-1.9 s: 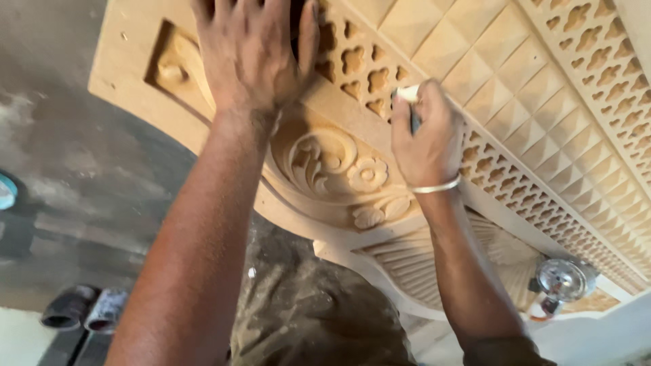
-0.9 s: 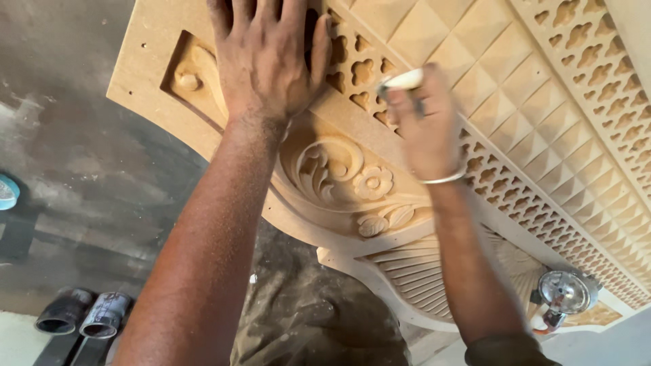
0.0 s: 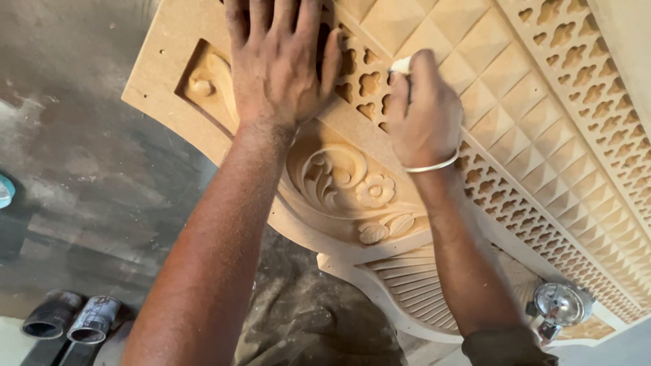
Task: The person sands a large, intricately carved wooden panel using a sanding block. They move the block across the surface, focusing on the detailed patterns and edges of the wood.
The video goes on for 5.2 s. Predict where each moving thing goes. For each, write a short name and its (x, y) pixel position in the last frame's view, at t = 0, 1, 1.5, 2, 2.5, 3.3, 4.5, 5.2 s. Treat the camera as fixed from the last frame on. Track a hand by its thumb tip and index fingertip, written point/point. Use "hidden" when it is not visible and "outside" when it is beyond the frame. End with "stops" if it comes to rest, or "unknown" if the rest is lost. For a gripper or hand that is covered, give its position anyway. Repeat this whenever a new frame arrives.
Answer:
small folded gray sandpaper: (403, 83) (386, 86) (372, 82) (388, 87) (401, 62) (377, 75) (294, 87) (271, 90)
left hand: (326, 29)/outside (327, 27)/outside (325, 28)/outside (324, 28)/outside (324, 24)/outside (315, 26)/outside (256, 78)/(225, 17) (245, 76)/(216, 11)
right hand: (404, 75)/(416, 76) (374, 74)/(383, 72) (374, 67)/(387, 65) (375, 68)/(390, 71) (373, 43)/(378, 42) (367, 63)/(371, 57) (296, 85)/(308, 77) (273, 88)/(282, 84)

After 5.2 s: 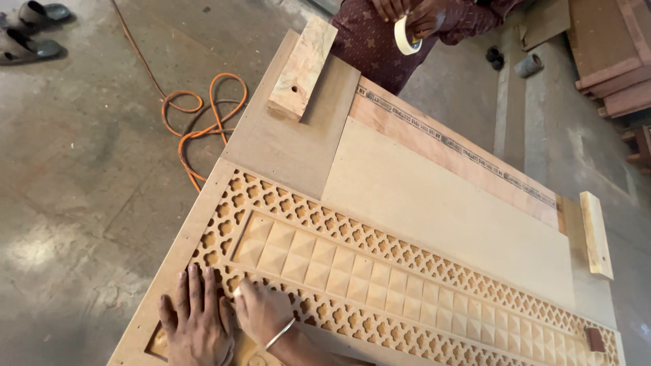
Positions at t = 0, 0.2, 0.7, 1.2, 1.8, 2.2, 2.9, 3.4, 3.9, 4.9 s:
small folded gray sandpaper: (239, 300) (239, 300) (240, 301) (240, 301) hidden hidden (244, 260) (242, 269) (237, 243) (244, 233)
left hand: (224, 299)/(206, 269) (223, 294)/(206, 268) (223, 292)/(205, 266) (222, 294)/(205, 266) (221, 293)/(203, 265) (229, 280)/(214, 251) (227, 274)/(198, 249) stops
right hand: (240, 298)/(246, 294) (246, 294)/(247, 283) (244, 300)/(240, 290) (238, 303)/(242, 293) (238, 303)/(238, 293) (247, 286)/(250, 272) (242, 263)/(249, 253) (239, 262)/(243, 256) (241, 245)/(247, 238) (234, 230)/(244, 226)

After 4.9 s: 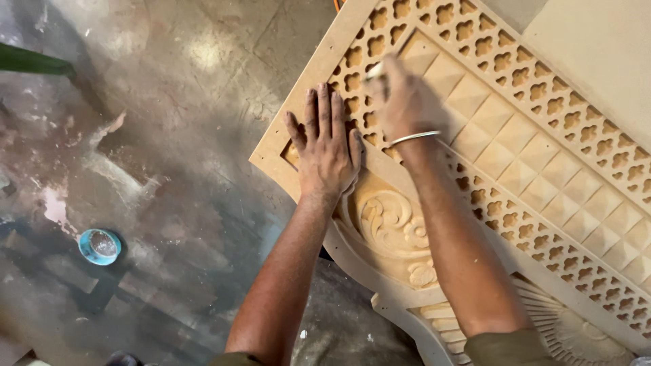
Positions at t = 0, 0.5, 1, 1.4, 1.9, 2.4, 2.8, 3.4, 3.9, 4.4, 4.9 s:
small folded gray sandpaper: (379, 81) (354, 91) (425, 178) (464, 313) (462, 325) (490, 324) (513, 226) (511, 213) (503, 228) (499, 191) (507, 194)
left hand: (353, 128)/(331, 90) (351, 129)/(332, 88) (356, 140)/(349, 100) (378, 193)/(371, 151) (449, 324)/(452, 310) (474, 318)/(460, 290) (435, 166)/(410, 128) (436, 167)/(407, 128) (434, 160)/(408, 124) (434, 162)/(408, 125) (436, 161)/(413, 126)
right hand: (370, 74)/(383, 72) (355, 77)/(369, 75) (420, 172)/(435, 158) (460, 320)/(465, 316) (461, 333)/(472, 330) (502, 342)/(492, 333) (504, 227)/(515, 225) (506, 218)/(501, 218) (507, 227)/(510, 221) (492, 188)/(503, 188) (500, 190)/(511, 187)

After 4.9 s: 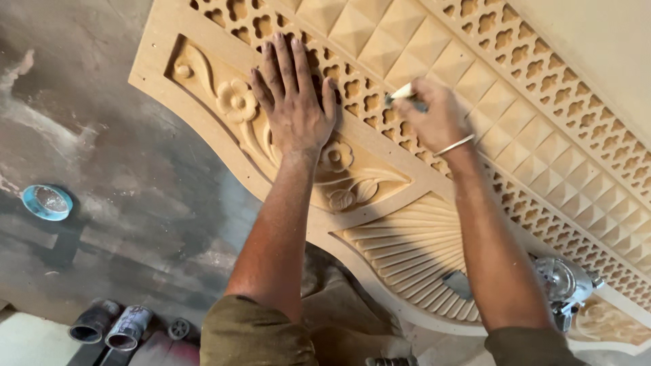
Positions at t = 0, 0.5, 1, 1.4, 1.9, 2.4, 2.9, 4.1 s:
small folded gray sandpaper: (405, 103) (400, 100) (419, 103) (439, 103) (432, 118) (451, 126) (437, 127) (439, 141)
right hand: (397, 100)/(408, 95) (394, 100)/(404, 93) (411, 105)/(419, 101) (420, 102)/(427, 100) (431, 116)/(443, 112) (432, 118)/(444, 116) (429, 123)/(440, 120) (430, 137)/(437, 133)

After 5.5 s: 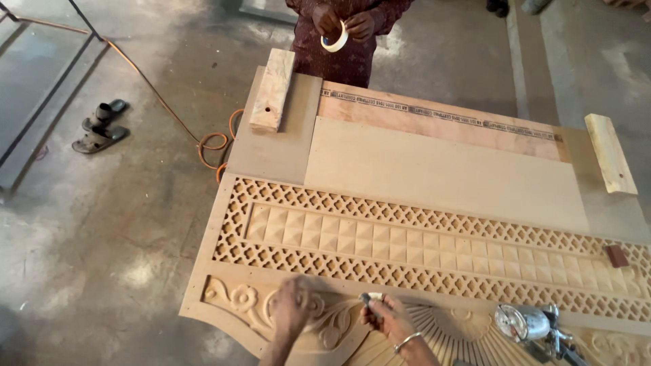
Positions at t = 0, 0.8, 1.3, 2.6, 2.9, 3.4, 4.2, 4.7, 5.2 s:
small folded gray sandpaper: (370, 306) (335, 307) (346, 315) (405, 345) (388, 334) (398, 321) (405, 306) (403, 297) (403, 283)
left hand: (306, 289)/(298, 274) (326, 301)/(325, 303) (340, 307)/(339, 302) (399, 347)/(400, 339) (385, 331)/(384, 326) (390, 321)/(392, 317) (395, 302)/(393, 306) (396, 293)/(395, 297) (292, 274)/(262, 281)
right hand: (370, 301)/(365, 301) (336, 313)/(342, 303) (354, 322)/(357, 320) (418, 341)/(414, 331) (401, 339)/(401, 328) (405, 325)/(405, 318) (422, 299)/(419, 307) (401, 301)/(403, 292) (399, 288)/(404, 282)

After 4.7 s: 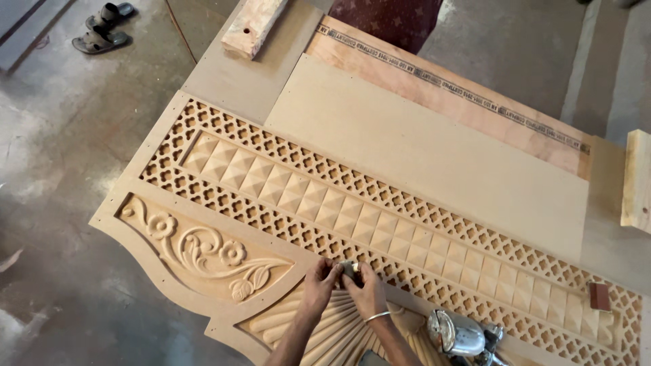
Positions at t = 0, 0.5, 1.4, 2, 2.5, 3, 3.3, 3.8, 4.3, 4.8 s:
small folded gray sandpaper: (348, 270) (355, 257) (356, 259) (393, 231) (340, 253) stops
left hand: (340, 264)/(340, 268) (239, 218)/(207, 218) (245, 215)/(210, 213) (246, 217)/(211, 215) (246, 218)/(211, 214) (245, 218)/(209, 215) (246, 218)/(210, 214) (246, 217)/(212, 213) (242, 217)/(207, 214) (245, 221)/(209, 218)
right hand: (344, 274)/(351, 265) (350, 261)/(358, 257) (352, 257)/(360, 254) (384, 240)/(390, 238) (334, 255)/(342, 252) stops

